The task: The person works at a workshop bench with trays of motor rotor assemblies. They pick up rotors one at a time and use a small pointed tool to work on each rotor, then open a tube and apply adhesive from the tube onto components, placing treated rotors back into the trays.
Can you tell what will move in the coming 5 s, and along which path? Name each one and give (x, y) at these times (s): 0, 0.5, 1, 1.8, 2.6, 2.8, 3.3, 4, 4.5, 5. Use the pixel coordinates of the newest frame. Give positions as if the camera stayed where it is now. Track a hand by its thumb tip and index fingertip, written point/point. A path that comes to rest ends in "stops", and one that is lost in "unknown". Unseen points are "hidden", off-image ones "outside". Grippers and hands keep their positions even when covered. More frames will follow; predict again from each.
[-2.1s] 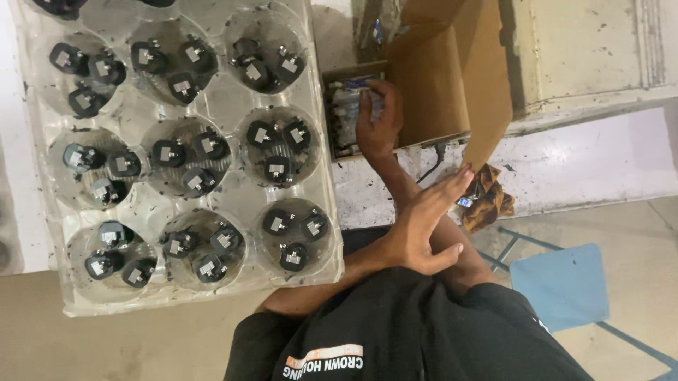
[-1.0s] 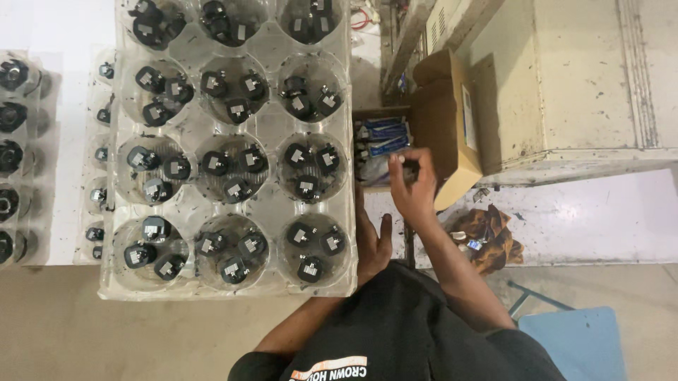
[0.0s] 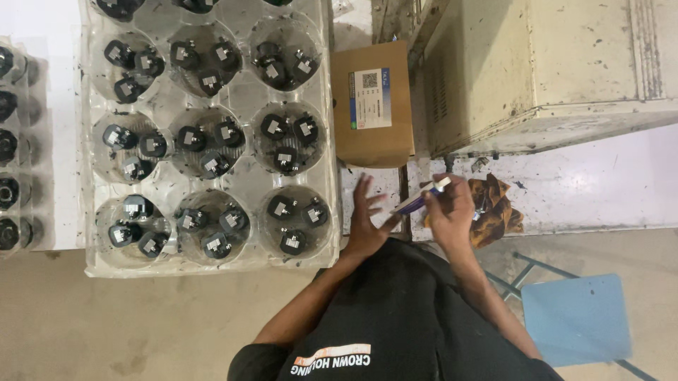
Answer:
brown cardboard box with lid: (373, 108) (406, 108) (406, 102) (376, 132) stops
blue and white adhesive tube: (421, 198) hidden hidden (391, 125) (380, 169) (389, 182) (386, 188) (382, 196) stops
stained orange-brown rag: (489, 210) (489, 210) (489, 210) (489, 210) (489, 210) (489, 210) (489, 210) (489, 210) (489, 210) (446, 200)
small white pointed nozzle: hidden hidden hidden hidden hidden hidden hidden (380, 235) (406, 238) (409, 245)
left hand: (396, 218)/(363, 179) (467, 219)/(456, 162) (471, 222)/(461, 161) (370, 183)/(353, 157) (380, 185)/(377, 175) (391, 213)/(392, 204) (380, 239)/(370, 222) (382, 239)/(383, 224) (414, 240)/(410, 233) (412, 247)/(409, 239)
right hand: (422, 195)/(434, 179) (373, 191)/(361, 181) (368, 100)/(372, 88) (406, 120)/(409, 95) (384, 167)/(388, 142) (383, 194)/(386, 167) (359, 195)/(358, 184) (388, 233)/(388, 230) (475, 222)/(522, 203) (439, 221)/(447, 206)

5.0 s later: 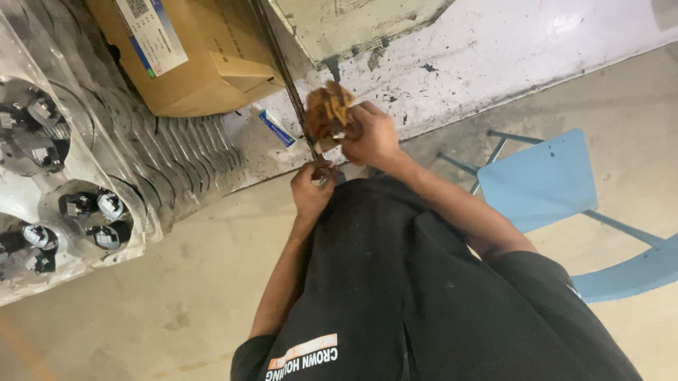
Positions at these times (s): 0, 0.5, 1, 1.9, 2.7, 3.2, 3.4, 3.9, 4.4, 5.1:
stained orange-brown rag: (331, 113) (290, 78) (301, 95) stops
small white pointed nozzle: (331, 168) (339, 160) (347, 151) (339, 159) (349, 148) (341, 157) hidden hidden hidden hidden
small flat metal blade: hidden hidden hidden (386, 64) (385, 61) (365, 123) (354, 143) (356, 157) stops
small cream plastic piece: hidden hidden (383, 139) (382, 140) (369, 64) stops
left hand: (334, 169)/(328, 162) (343, 174)/(336, 169) (349, 153)/(341, 151) (343, 158)/(337, 154) (349, 154)/(343, 151) (344, 156)/(337, 152) (346, 154)/(339, 155) (350, 158)/(343, 158) stops
right hand: (347, 135)/(350, 115) (299, 94)/(300, 76) (383, 74)/(363, 59) (386, 142)/(377, 134) (390, 61)/(390, 51) (367, 124)/(367, 120) (355, 144)/(354, 137) (359, 146)/(359, 146) stops

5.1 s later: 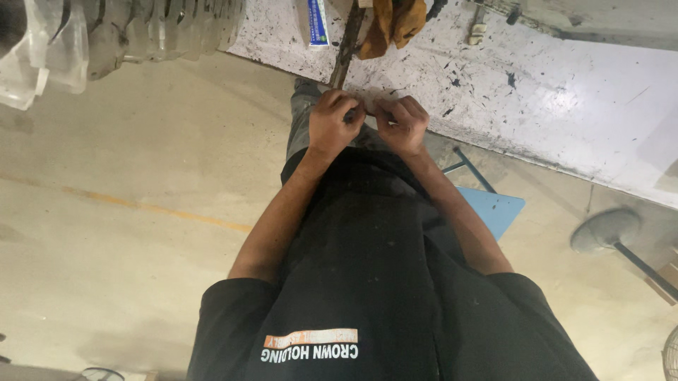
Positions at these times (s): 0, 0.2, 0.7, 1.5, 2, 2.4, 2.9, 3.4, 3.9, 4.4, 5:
blue and white adhesive tube: (317, 21) (317, 21) (317, 21) (317, 21) (317, 21) (317, 21) outside (257, 119) (219, 159) (212, 191) (231, 199)
small white pointed nozzle: hidden hidden hidden (355, 100) (373, 131) (347, 117) (296, 76) hidden hidden hidden hidden
small flat metal blade: (371, 113) (371, 114) (371, 113) (390, 94) (403, 62) (403, 67) (403, 72) stops
left hand: (360, 105)/(354, 106) (360, 106)/(354, 106) (359, 106)/(355, 104) (359, 98)/(355, 93) (371, 132)/(370, 125) (350, 123)/(344, 110) (291, 90)/(291, 78) (230, 75)/(215, 61) (205, 114)/(195, 100) (197, 149)/(194, 150) (216, 158)/(213, 157)
right hand: (381, 105)/(380, 105) (381, 105)/(380, 103) (380, 102)/(376, 99) (391, 95)/(394, 87) (404, 70)/(409, 56) (368, 69)/(371, 56) outside (264, 87)/(258, 74) (236, 108)/(244, 123) (237, 130)/(233, 160) (245, 139)/(235, 170)

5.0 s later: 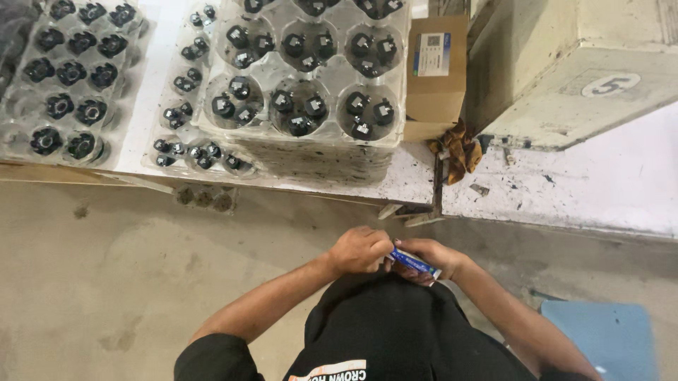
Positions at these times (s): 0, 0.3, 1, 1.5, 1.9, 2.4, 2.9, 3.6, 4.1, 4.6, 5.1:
blue and white adhesive tube: (413, 262) (397, 253) (407, 253) (414, 246) (419, 252) (424, 256) (427, 257) (417, 265) (418, 228) (404, 233) (399, 228)
small white pointed nozzle: hidden hidden hidden (387, 240) (383, 247) (390, 250) (373, 244) (360, 265) (335, 270) (374, 224) (377, 212)
left hand: (381, 257)/(384, 251) (377, 252)/(381, 246) (379, 253)/(389, 248) (387, 243)/(382, 235) (376, 248)/(382, 242) (392, 252)/(389, 245) (387, 263)/(379, 255) (366, 262)/(371, 269) (333, 269)/(343, 278) (378, 227)/(376, 225) (379, 214)/(379, 207)
right hand: (399, 241)/(390, 269) (389, 260)/(394, 254) (400, 257)/(394, 264) (397, 257)/(402, 242) (398, 263)/(401, 247) (404, 269)/(408, 253) (403, 269)/(411, 255) (402, 250)/(403, 257) (403, 218)/(401, 223) (396, 234)/(402, 225) (392, 228)/(400, 209)

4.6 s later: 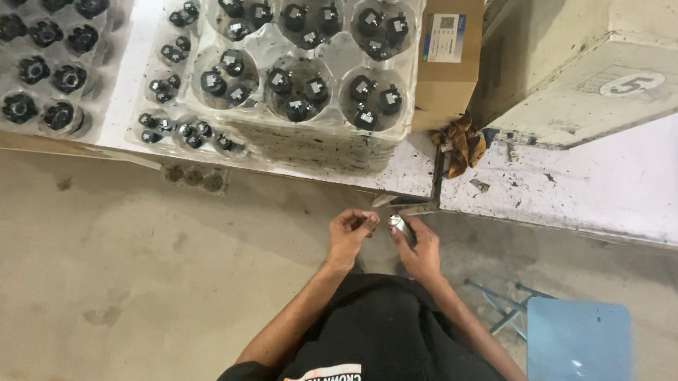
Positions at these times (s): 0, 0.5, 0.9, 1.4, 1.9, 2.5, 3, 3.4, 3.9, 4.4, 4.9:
blue and white adhesive tube: (403, 229) (402, 223) (397, 227) (389, 227) (391, 243) (393, 228) (398, 229) (390, 231) (396, 218) (381, 236) (394, 219)
small white pointed nozzle: (370, 215) (375, 205) (372, 206) (374, 206) (372, 210) (377, 206) (384, 205) (377, 211) (373, 202) (356, 206) (377, 202)
left hand: (373, 218)/(372, 216) (377, 207)/(377, 199) (377, 211)/(363, 187) (377, 217)/(368, 186) (375, 215)/(365, 196) (381, 211)/(373, 188) (389, 211)/(378, 190) (392, 213)/(370, 196) (381, 207)/(361, 191) (367, 204)/(343, 190) (387, 206)/(367, 192)
right hand: (392, 227)/(399, 218) (390, 223)/(399, 204) (382, 227)/(390, 207) (384, 224)/(379, 223) (389, 227)/(377, 227) (392, 227)/(383, 223) (401, 220)/(385, 227) (395, 224)/(385, 227) (387, 217)/(388, 216) (374, 216)/(365, 230) (391, 218)/(386, 220)

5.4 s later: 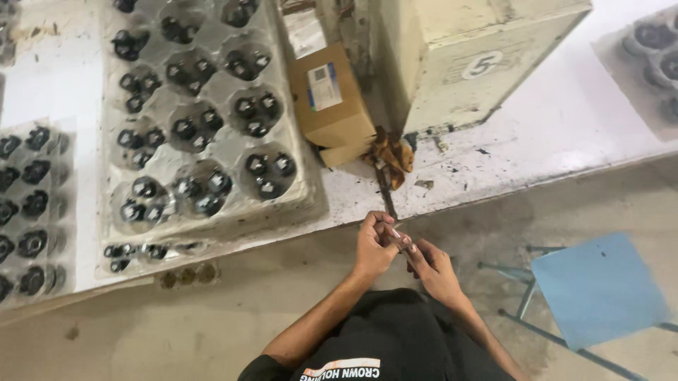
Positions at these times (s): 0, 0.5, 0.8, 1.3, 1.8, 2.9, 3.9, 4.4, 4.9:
blue and white adhesive tube: (411, 249) (527, 248) (573, 224) (568, 180) (669, 149) outside outside (644, 97) (616, 107)
small white pointed nozzle: (394, 233) (510, 216) (549, 199) (559, 163) outside hidden outside (628, 85) (595, 102)
clear plastic tray of black rotors: (651, 64) (651, 64) (651, 64) (651, 64) (651, 64) outside outside outside outside
left hand: (408, 237)/(392, 222) (521, 220)/(508, 206) (562, 204)/(545, 188) (563, 165)/(549, 152) (564, 140)/(556, 133) (671, 51)/(625, 58) (662, 103)/(635, 93) (653, 87)/(622, 73) (612, 98)/(582, 89)
right hand: (412, 247)/(408, 257) (525, 231)/(516, 242) (565, 224)/(563, 219) (560, 179)/(558, 173) (666, 133)/(665, 133) outside outside (641, 103)/(634, 92) (609, 115)/(605, 97)

